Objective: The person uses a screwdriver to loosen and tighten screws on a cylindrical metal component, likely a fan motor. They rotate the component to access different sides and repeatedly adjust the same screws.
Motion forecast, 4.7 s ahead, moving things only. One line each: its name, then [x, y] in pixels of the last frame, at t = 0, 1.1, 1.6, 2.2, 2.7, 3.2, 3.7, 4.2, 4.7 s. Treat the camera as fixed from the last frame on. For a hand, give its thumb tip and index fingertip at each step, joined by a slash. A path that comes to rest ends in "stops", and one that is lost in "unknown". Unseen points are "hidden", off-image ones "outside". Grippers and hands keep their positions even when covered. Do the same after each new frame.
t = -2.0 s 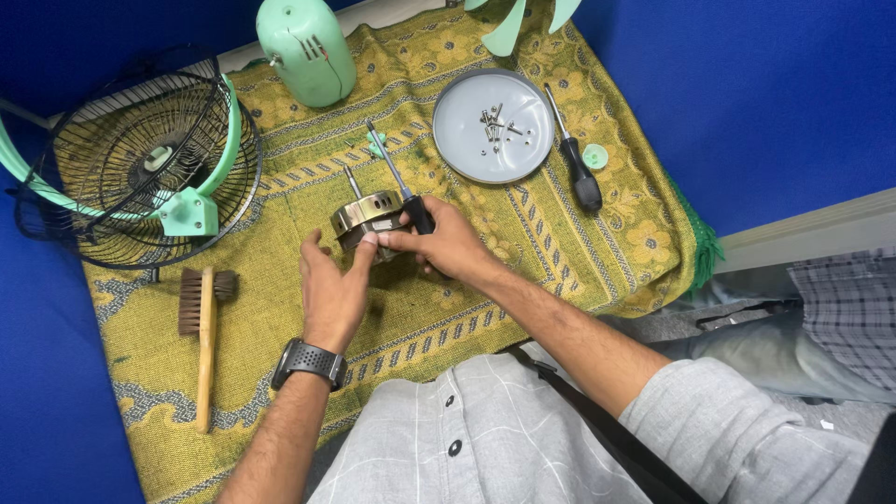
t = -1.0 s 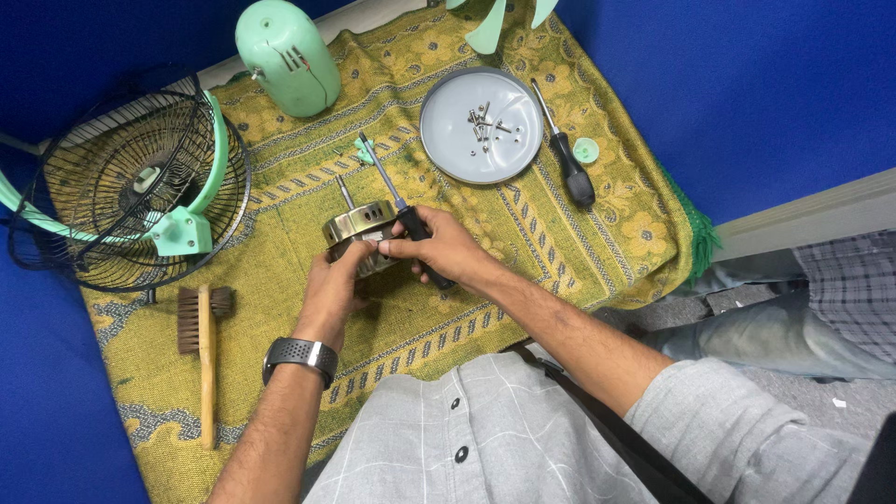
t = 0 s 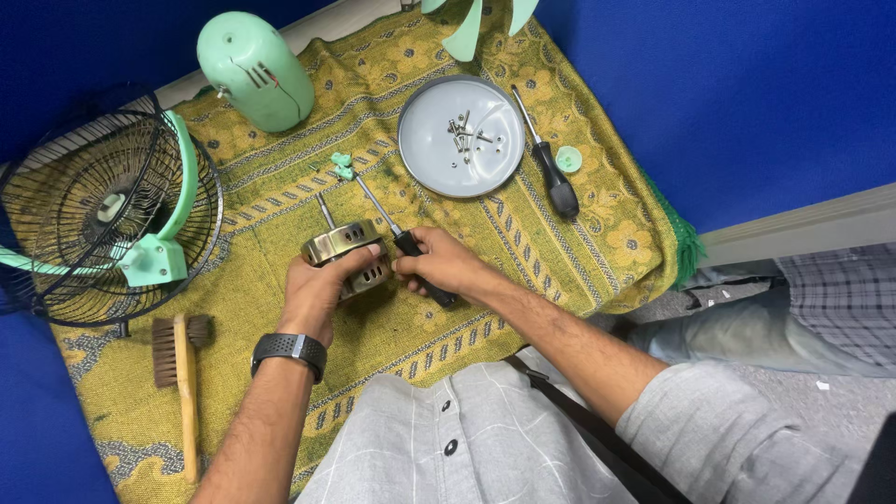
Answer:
cylindrical metal fan motor: [347, 255] [323, 251] [331, 251] [350, 251] [351, 251] [350, 250] [351, 252] stops
left hand: [373, 254]/[359, 241] [353, 252]/[298, 244] [367, 254]/[299, 238] [386, 266]/[322, 237] [387, 264]/[321, 239] [386, 263]/[317, 238] [386, 252]/[319, 238] [397, 260]/[330, 242] [396, 281]/[319, 244]

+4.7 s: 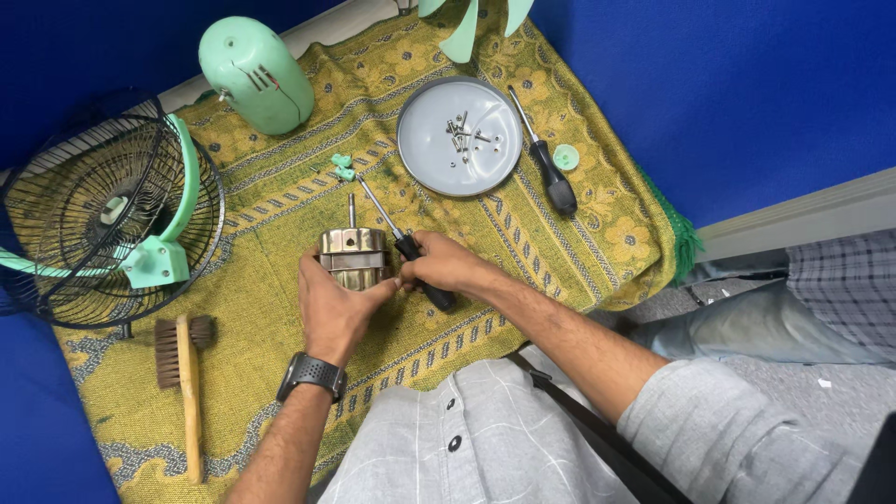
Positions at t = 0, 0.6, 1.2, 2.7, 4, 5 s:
cylindrical metal fan motor: [353, 259] [321, 254] [320, 232] [320, 218] stops
left hand: [395, 283]/[317, 247] [350, 274]/[281, 249] [353, 260]/[297, 207] [355, 229]/[284, 189] [354, 233]/[291, 174] [350, 260]/[293, 166]

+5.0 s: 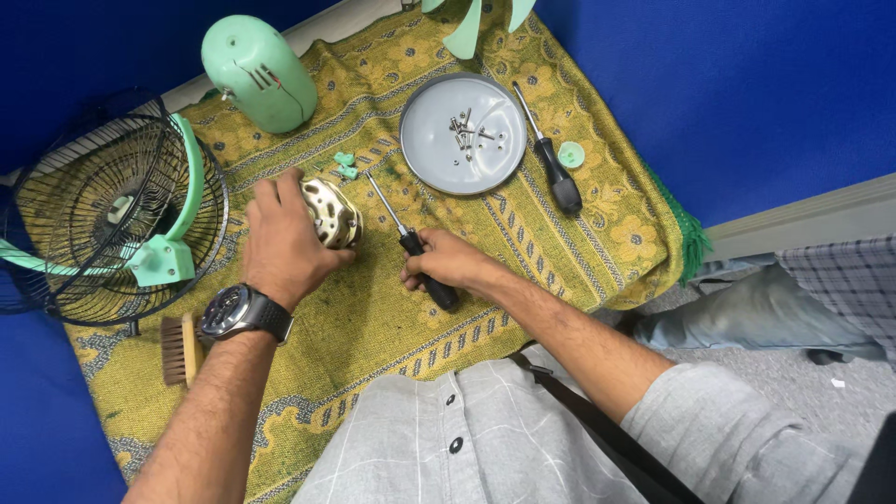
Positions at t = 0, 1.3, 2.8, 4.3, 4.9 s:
cylindrical metal fan motor: [326, 216] [334, 209] [334, 264] [335, 264] [328, 238]
black-handled screwdriver: [406, 235] [406, 234] [373, 221] [377, 236] [396, 224]
left hand: [352, 259]/[294, 168] [361, 253]/[304, 167] [240, 224]/[336, 236] [341, 241]/[284, 202] [359, 241]/[282, 189]
right hand: [410, 263]/[408, 258] [412, 262]/[408, 255] [339, 272]/[356, 230] [365, 301]/[362, 240] [381, 247]/[382, 233]

